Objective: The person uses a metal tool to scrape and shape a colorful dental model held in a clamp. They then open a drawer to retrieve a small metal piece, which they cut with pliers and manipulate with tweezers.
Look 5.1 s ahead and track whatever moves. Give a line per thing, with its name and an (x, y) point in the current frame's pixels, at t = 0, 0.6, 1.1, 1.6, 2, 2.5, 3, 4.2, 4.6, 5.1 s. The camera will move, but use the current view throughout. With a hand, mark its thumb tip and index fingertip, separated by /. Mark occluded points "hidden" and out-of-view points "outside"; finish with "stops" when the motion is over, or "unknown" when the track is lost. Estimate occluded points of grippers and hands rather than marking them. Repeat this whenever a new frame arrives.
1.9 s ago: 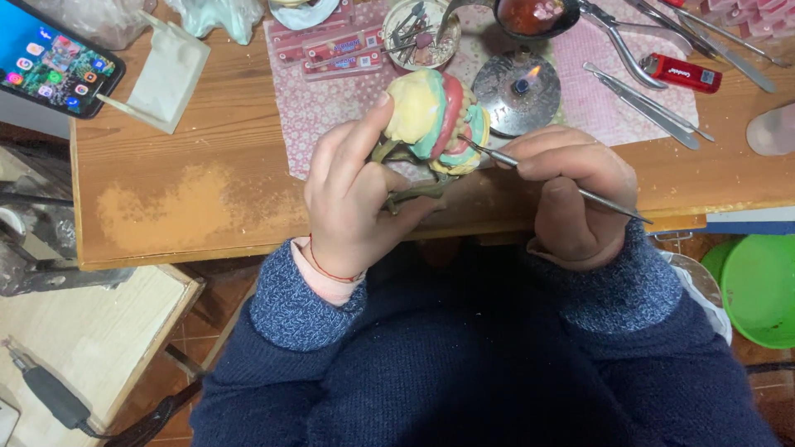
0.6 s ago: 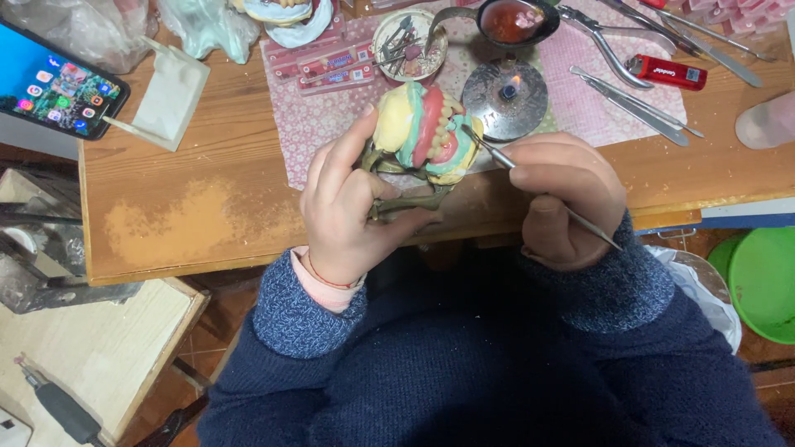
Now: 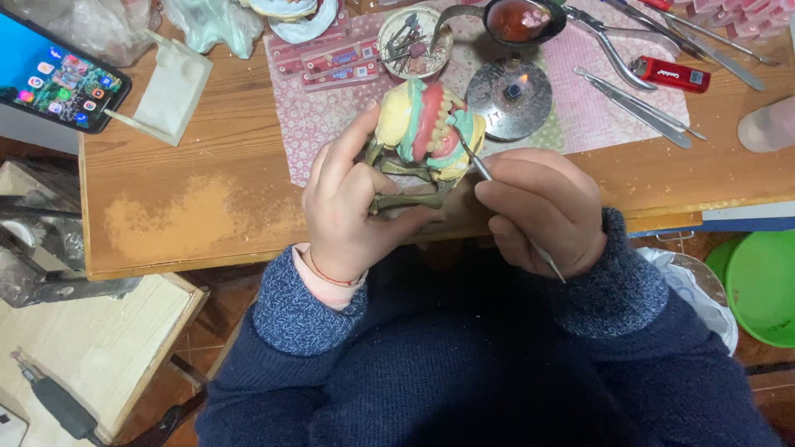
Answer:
metal wax carving tool: (512, 206) (625, 56) (598, 125) (525, 190) (525, 190) (528, 192) (531, 194) (606, 148) (609, 54) (547, 173)
left hand: (438, 204)/(383, 184) (440, 207)/(384, 188) (439, 215)/(384, 190) (442, 216)/(389, 189) (442, 216)/(394, 187) (442, 217)/(385, 192) (439, 216)/(389, 188) (444, 218)/(390, 186) (441, 218)/(393, 181) (439, 212)/(399, 167)
right hand: (490, 215)/(486, 189) (644, 45)/(597, 44) (631, 110)/(578, 114) (522, 202)/(506, 169) (514, 203)/(501, 176) (521, 201)/(504, 171) (530, 203)/(513, 173) (582, 162)/(560, 143) (630, 44)/(584, 46) (572, 175)/(531, 156)

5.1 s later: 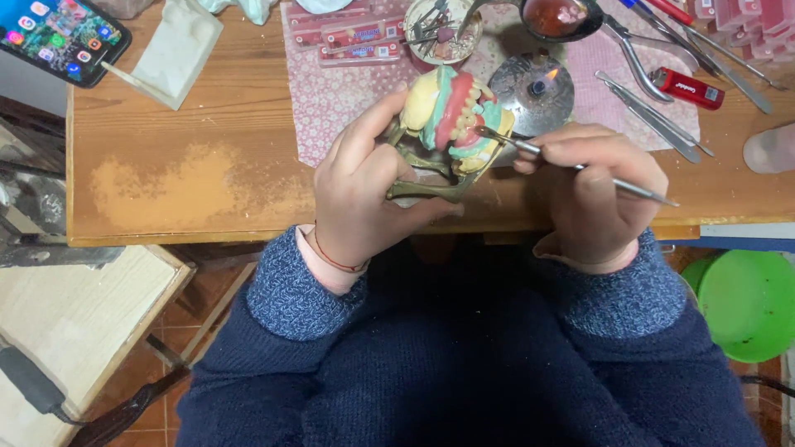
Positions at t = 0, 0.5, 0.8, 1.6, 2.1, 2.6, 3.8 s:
metal wax carving tool: (578, 166) (572, 174) (572, 166) (572, 189) (576, 191) (582, 183) (556, 208)
left hand: (454, 200)/(421, 149) (454, 201)/(420, 155) (453, 203)/(421, 157) (455, 202)/(419, 160) (457, 201)/(401, 172) stops
right hand: (607, 170)/(561, 149) (574, 184)/(544, 161) (578, 176)/(551, 150) (573, 193)/(550, 173) (576, 198)/(556, 174) (582, 197)/(566, 162) (542, 210)/(531, 186)

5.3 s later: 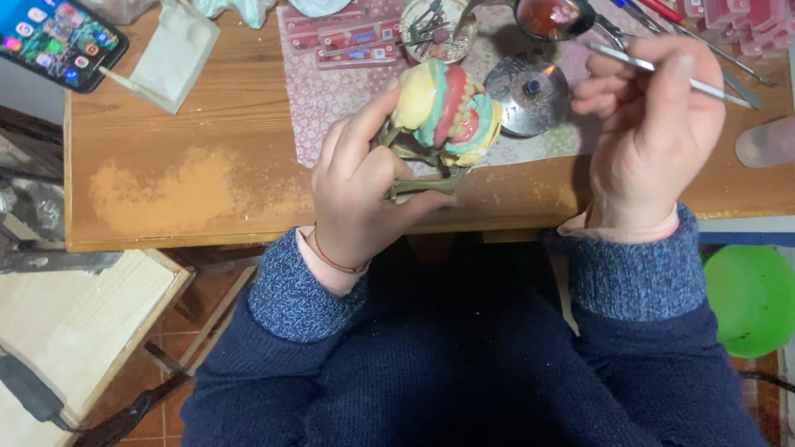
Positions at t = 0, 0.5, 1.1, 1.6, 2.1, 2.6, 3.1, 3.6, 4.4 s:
metal wax carving tool: (658, 71) (565, 157) (553, 179) (545, 187) (546, 191) (560, 184) (548, 191) (553, 193) (628, 92)
right hand: (679, 63)/(635, 60) (585, 168)/(555, 146) (555, 182)/(536, 167) (540, 193)/(525, 176) (538, 196)/(521, 183) (548, 195)/(532, 175) (545, 207)/(527, 178) (549, 213)/(526, 187) (666, 76)/(611, 89)

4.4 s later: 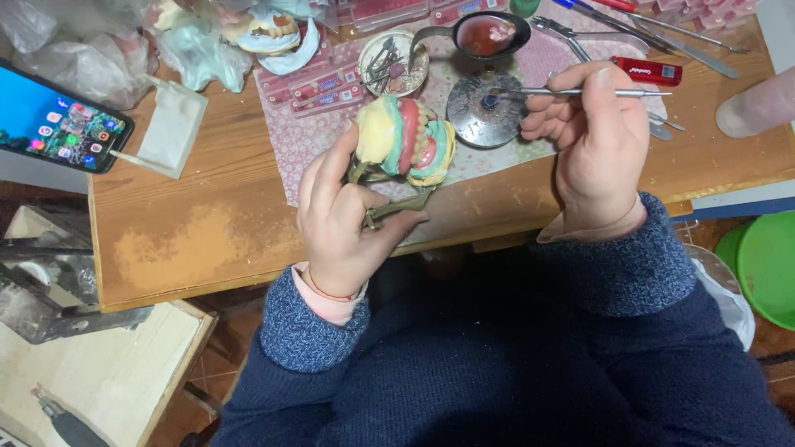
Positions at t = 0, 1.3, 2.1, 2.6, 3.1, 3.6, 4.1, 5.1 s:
metal wax carving tool: (579, 92) (586, 108) (515, 165) (520, 164) (516, 169) (503, 198) (511, 198) (526, 169)
right hand: (609, 72)/(563, 91) (614, 90)/(568, 114) (535, 157)/(509, 167) (539, 160)/(515, 169) (533, 167)/(507, 169) (500, 203)/(486, 183) (512, 199)/(495, 185) (546, 162)/(518, 171)

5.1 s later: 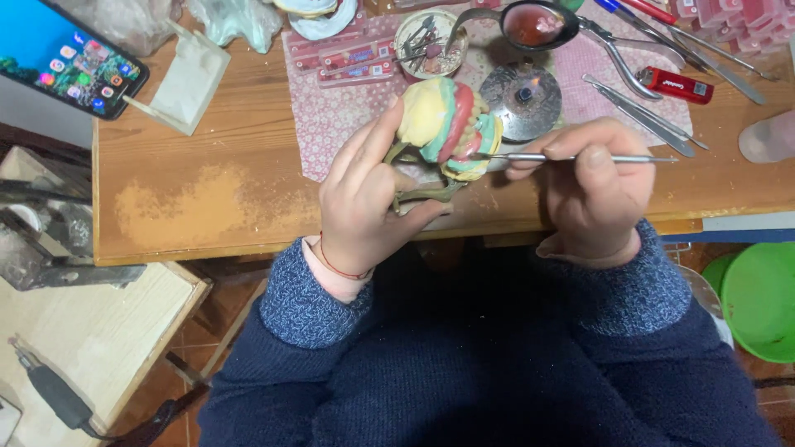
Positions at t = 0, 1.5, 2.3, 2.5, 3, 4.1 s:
colorful dental model in metal clamp: (447, 134) (435, 144) (385, 177) (385, 172) (380, 177) (377, 180)
metal wax carving tool: (569, 158) (578, 142) (466, 139) (466, 140) (456, 144) (456, 171)
left hand: (449, 200)/(406, 177) (442, 216)/(393, 184) (372, 225)/(347, 119) (383, 207)/(339, 119) (384, 215)/(333, 135) (399, 199)/(348, 132)
right hand: (593, 152)/(559, 160) (571, 139)/(545, 124) (401, 222)/(454, 180) (397, 211)/(447, 176) (400, 212)/(443, 179) (394, 225)/(439, 213)

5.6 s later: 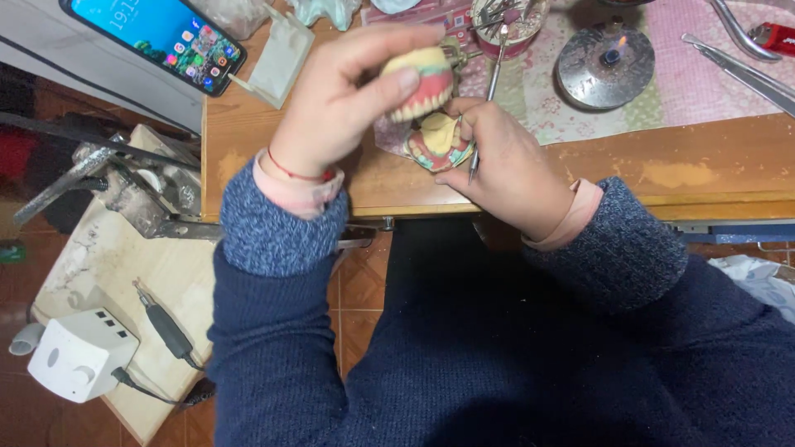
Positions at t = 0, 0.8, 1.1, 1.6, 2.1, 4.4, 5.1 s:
colorful dental model in metal clamp: (431, 109) (529, 24) (553, 5) (498, 29) (441, 59) (314, 370) (314, 370)
metal wax carving tool: (488, 102) (678, 88) (781, 91) (725, 96) (702, 99) stops
red and black cutting pliers: hidden hidden hidden hidden hidden (714, 250) (628, 224)
left hand: (412, 82)/(429, 44) outside/(415, 24) (451, 50)/outside (451, 39)/outside (441, 57)/outside (343, 330)/(351, 320) (253, 294)/(258, 285)
right hand: (438, 179)/(465, 130) (598, 139)/(621, 93) (758, 83)/(789, 60) (716, 106)/(719, 99) (718, 109)/(752, 87) (701, 294)/(679, 267) (614, 277)/(622, 243)

